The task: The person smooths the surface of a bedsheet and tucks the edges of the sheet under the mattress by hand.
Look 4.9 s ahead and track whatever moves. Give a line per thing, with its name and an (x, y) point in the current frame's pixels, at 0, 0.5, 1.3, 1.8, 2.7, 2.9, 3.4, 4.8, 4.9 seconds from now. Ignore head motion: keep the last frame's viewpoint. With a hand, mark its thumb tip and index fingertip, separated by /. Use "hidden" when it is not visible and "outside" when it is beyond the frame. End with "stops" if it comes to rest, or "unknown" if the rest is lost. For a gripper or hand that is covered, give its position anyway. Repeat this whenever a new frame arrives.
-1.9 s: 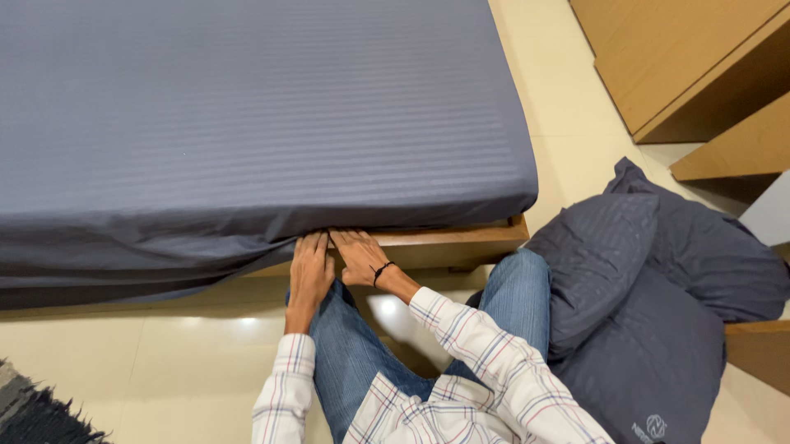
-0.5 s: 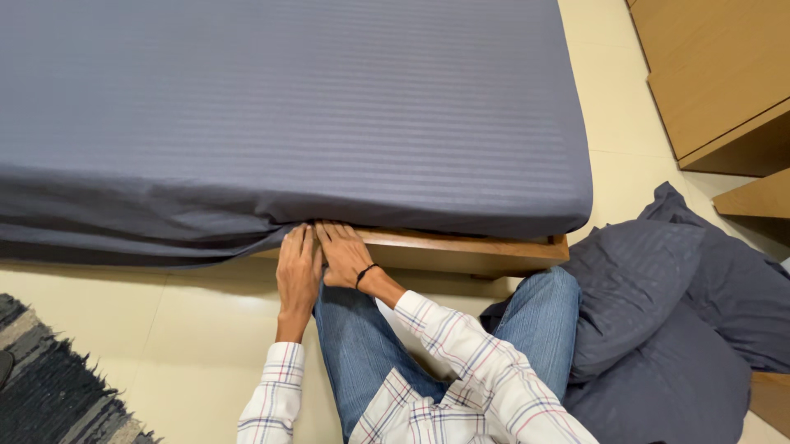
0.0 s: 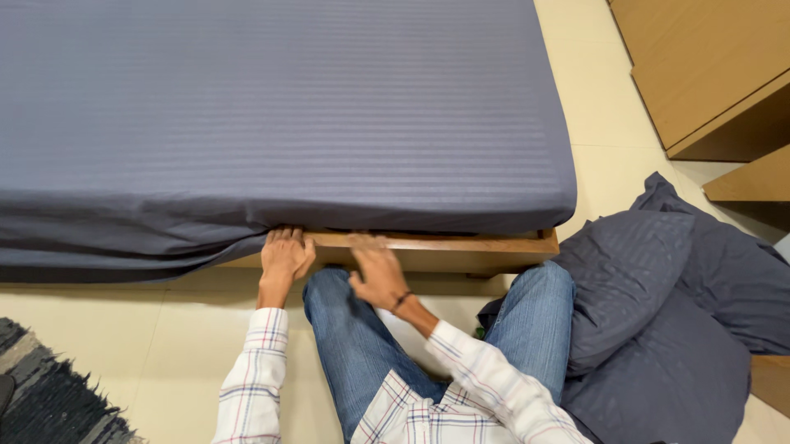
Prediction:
gray striped bedsheet: (286, 133) (297, 130) (314, 131) (305, 137) (219, 126) (206, 122) (181, 104) (145, 101) (151, 98)
left hand: (308, 236)/(298, 227) (344, 249)/(317, 230) (342, 243)/(318, 231) (292, 269)/(292, 247) (268, 235)/(241, 229) (233, 236)/(241, 229) (218, 242)/(231, 222) (195, 246)/(183, 218) (193, 247)/(183, 220)
right hand: (356, 275)/(355, 243) (387, 262)/(415, 250) (469, 235)/(485, 223) (522, 261)/(519, 247) (276, 221)/(239, 189) (233, 235)/(183, 195) (209, 216)/(163, 185) (198, 208)/(143, 185) (209, 205)/(150, 183)

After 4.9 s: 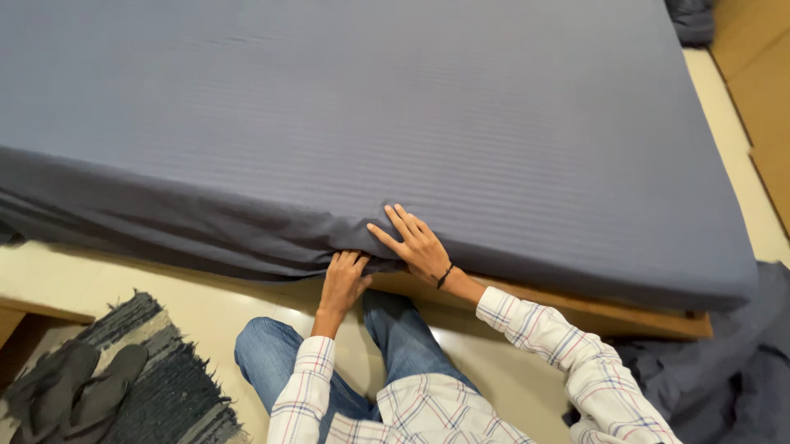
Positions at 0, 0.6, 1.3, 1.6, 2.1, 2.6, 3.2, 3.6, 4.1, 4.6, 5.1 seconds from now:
gray striped bedsheet: (377, 142) (375, 144) (376, 147) (379, 148) (380, 152) (385, 153) (378, 151) (375, 151) (378, 153) (371, 152) (354, 153)
left hand: (369, 279)/(368, 253) (362, 276)/(368, 261) (343, 273)/(347, 258) (316, 267)/(325, 251) (316, 258)/(320, 246) (349, 275)/(360, 260) (362, 275)/(363, 255) (367, 265)/(355, 253) (363, 258)/(355, 258) (381, 270)/(362, 247) (345, 273)/(348, 262)
right hand: (404, 244)/(370, 221) (399, 293)/(389, 256) (396, 276)/(387, 263) (390, 294)/(385, 266) (386, 308)/(404, 265) (383, 300)/(400, 263) (368, 263)/(390, 255) (375, 286)/(393, 262) (372, 295)/(383, 255) (378, 294)/(383, 260) (367, 287)/(353, 260)

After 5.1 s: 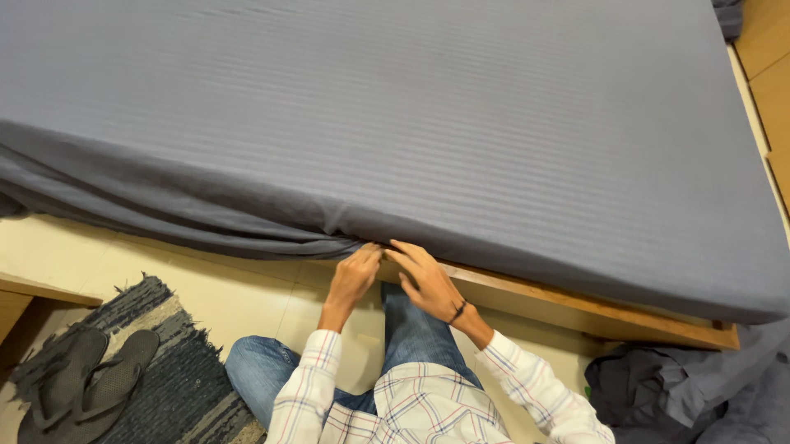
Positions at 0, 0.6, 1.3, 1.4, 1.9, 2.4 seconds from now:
gray striped bedsheet: (395, 138) (369, 140) (358, 137) (354, 141) (353, 145) (366, 137)
left hand: (376, 261)/(380, 249) (286, 237)/(285, 217) (290, 233)/(286, 221) (292, 236)/(288, 222) (299, 246)/(288, 223) (300, 241)/(292, 238)
right hand: (403, 277)/(390, 249) (333, 273)/(325, 223) (325, 279)/(319, 237) (333, 283)/(324, 236) (316, 278)/(322, 233) (317, 288)/(319, 239)

